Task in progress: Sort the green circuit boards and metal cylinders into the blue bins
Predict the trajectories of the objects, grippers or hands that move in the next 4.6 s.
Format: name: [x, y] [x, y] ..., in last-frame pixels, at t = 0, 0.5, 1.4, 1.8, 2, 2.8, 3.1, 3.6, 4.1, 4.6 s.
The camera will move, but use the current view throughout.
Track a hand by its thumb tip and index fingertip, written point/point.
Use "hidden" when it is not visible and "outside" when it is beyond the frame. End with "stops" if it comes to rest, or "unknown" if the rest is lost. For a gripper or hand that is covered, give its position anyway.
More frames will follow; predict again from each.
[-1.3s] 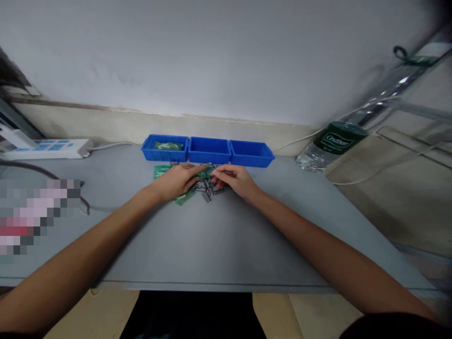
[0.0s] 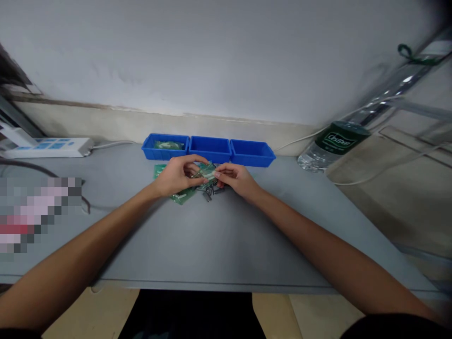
green circuit board: [207, 171] [209, 169] [167, 145] [163, 143] stops
green circuit board: [205, 171] [205, 171] [205, 171] [205, 171] [205, 171] [199, 173] [195, 160] [208, 165] [209, 169] [200, 157]
left hand: [210, 181]/[208, 166] [207, 178]/[204, 171] [163, 154]/[168, 154] [191, 166]/[196, 158] [207, 183]/[213, 170] [194, 172]/[207, 165] [194, 160]/[199, 155] [205, 170]/[203, 162] [208, 174]/[205, 170] [198, 160]/[195, 156]

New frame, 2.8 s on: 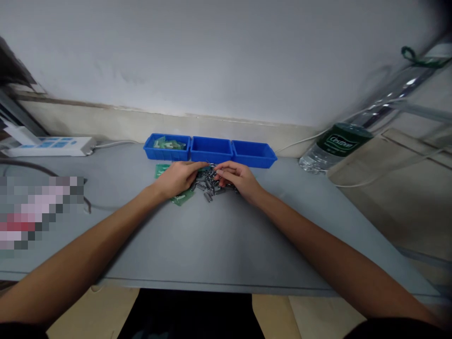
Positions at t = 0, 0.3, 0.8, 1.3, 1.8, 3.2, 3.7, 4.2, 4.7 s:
green circuit board: [201, 173] [197, 160] [210, 166] [210, 169] [202, 157] [169, 144] stops
green circuit board: [182, 197] [182, 197] [182, 197] [182, 197] [182, 197] [182, 197] [177, 192] [175, 189] [176, 187]
left hand: [196, 172]/[209, 165] [195, 161]/[200, 155] [207, 170]/[204, 163] [209, 174]/[206, 170] [199, 160]/[196, 156] [186, 171]/[183, 167] [172, 206]/[175, 184] [169, 204]/[176, 180] [179, 187]/[182, 176]

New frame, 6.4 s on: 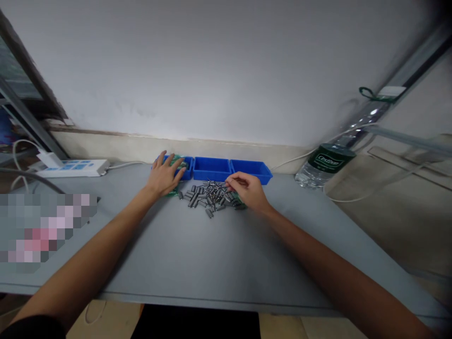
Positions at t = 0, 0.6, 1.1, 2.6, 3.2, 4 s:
green circuit board: [172, 192] [172, 192] [172, 192] [176, 184] [180, 188] [215, 185]
left hand: [184, 169]/[183, 159] [194, 179]/[195, 176] [210, 184]/[211, 185] [183, 184]/[189, 182] [178, 191]/[188, 188] [211, 194]/[208, 183]
right hand: [227, 179]/[227, 183] [228, 192]/[234, 186] [225, 177]/[227, 187] [226, 180]/[226, 177] [228, 180]/[228, 177] [217, 189]/[217, 188]

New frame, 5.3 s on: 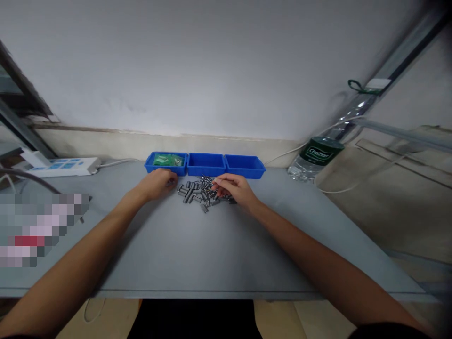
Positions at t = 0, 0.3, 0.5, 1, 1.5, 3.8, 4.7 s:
small metal cylinder: [174, 182] [174, 182] [174, 182] [177, 184] [174, 184] [176, 180] [198, 177]
left hand: [174, 184]/[177, 185] [174, 183]/[178, 184] [175, 182]/[178, 183] [179, 185]/[180, 185] [172, 190]/[178, 187] [171, 183]/[179, 183] [194, 181]/[197, 175]
right hand: [214, 180]/[213, 183] [214, 180]/[212, 183] [213, 180]/[212, 183] [213, 180]/[212, 184] [212, 181]/[212, 184] [214, 177]/[208, 176] [204, 179]/[201, 175]

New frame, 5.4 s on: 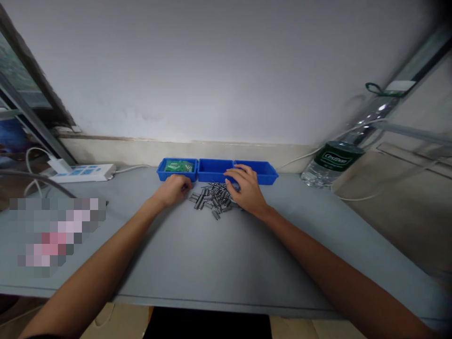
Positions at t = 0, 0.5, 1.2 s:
left hand: [184, 190]/[191, 190] [192, 190]/[193, 185] [198, 193]/[204, 194]
right hand: [228, 180]/[222, 176] [224, 185]/[216, 184] [222, 182]/[219, 170]

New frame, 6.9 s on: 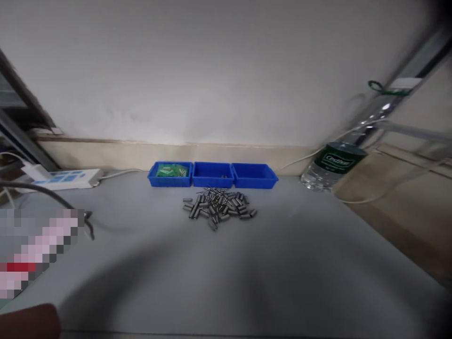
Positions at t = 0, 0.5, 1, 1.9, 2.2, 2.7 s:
small metal cylinder: hidden hidden hidden [195, 193] [212, 194] [215, 191]

